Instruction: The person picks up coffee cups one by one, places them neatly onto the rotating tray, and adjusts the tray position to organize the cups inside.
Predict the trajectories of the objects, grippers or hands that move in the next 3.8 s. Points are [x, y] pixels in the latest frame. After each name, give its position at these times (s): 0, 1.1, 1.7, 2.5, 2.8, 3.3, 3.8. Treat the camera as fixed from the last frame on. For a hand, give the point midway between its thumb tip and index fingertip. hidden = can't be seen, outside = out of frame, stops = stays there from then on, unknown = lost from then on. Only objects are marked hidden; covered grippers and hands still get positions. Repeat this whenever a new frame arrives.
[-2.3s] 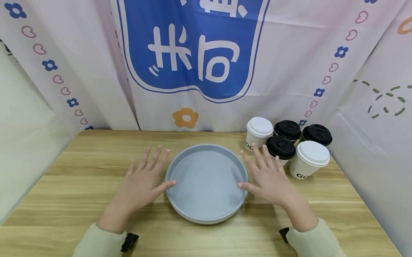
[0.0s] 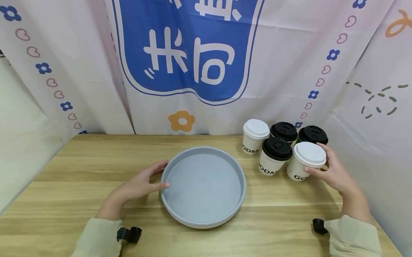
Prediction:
white coffee cup with white lid: [306, 161] [305, 161] [306, 161] [315, 156] [317, 155] [314, 155] [295, 157]
right hand: [306, 155] [304, 155] [303, 154] [314, 151] [316, 150] [312, 151] [293, 153]

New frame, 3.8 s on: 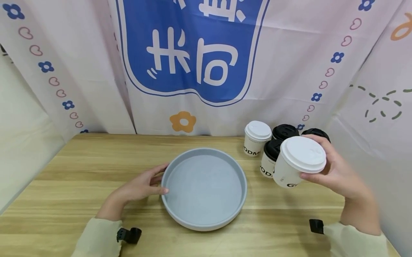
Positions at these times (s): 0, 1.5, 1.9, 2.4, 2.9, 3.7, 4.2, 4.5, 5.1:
white coffee cup with white lid: [299, 161] [230, 175] [220, 184] [213, 190] [211, 193] stops
right hand: [296, 156] [226, 170] [216, 179] [209, 186] [205, 189] [204, 191] [204, 192] [208, 190] [228, 171]

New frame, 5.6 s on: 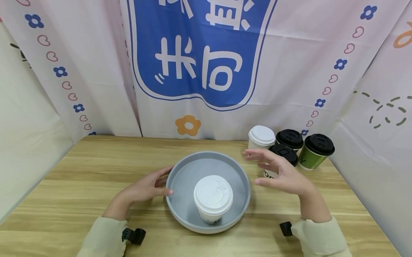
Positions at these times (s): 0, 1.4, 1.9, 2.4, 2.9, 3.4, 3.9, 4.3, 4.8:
right hand: [245, 166] [289, 146] [289, 150] [286, 153] [283, 155] [276, 157] [270, 156] stops

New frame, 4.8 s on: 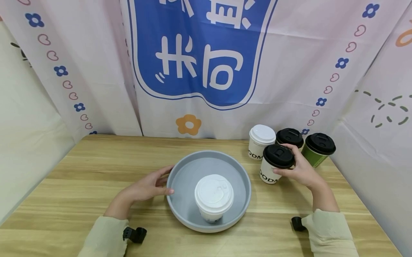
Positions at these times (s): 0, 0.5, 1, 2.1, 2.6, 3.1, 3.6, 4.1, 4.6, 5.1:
white coffee cup with white lid: [214, 198] [213, 198] [211, 198] hidden [203, 198] [201, 197] stops

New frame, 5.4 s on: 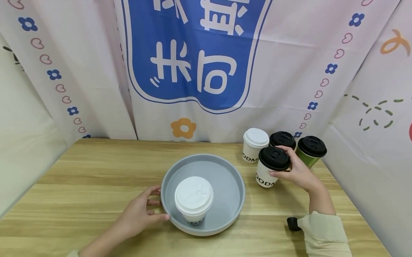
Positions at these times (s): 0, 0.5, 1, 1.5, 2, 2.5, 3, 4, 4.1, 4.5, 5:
white coffee cup with white lid: [194, 200] [194, 200] [193, 200] [191, 199] [190, 198] [188, 197] [187, 197] stops
white coffee cup with black lid: [272, 166] [272, 167] [272, 166] [272, 166] [272, 166] [272, 166] [272, 165] [271, 164] [271, 164] [268, 165] [262, 166]
left hand: [161, 201] [162, 201] [161, 199] [161, 196] [161, 193] [160, 190] [161, 188] [161, 186] stops
right hand: [267, 159] [267, 159] [267, 159] [267, 158] [267, 158] [268, 158] [268, 158] [267, 157] [266, 157] [263, 158] [258, 160]

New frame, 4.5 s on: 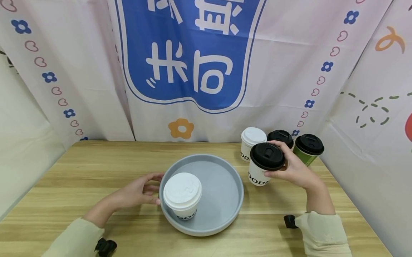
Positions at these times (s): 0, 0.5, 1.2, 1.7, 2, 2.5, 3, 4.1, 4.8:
white coffee cup with black lid: [265, 164] [260, 165] [249, 170] [237, 178] [230, 183] [223, 190] [221, 195] [220, 201] [220, 202]
right hand: [261, 157] [256, 159] [244, 164] [233, 172] [226, 179] [218, 185] [216, 191] [216, 196] [237, 178]

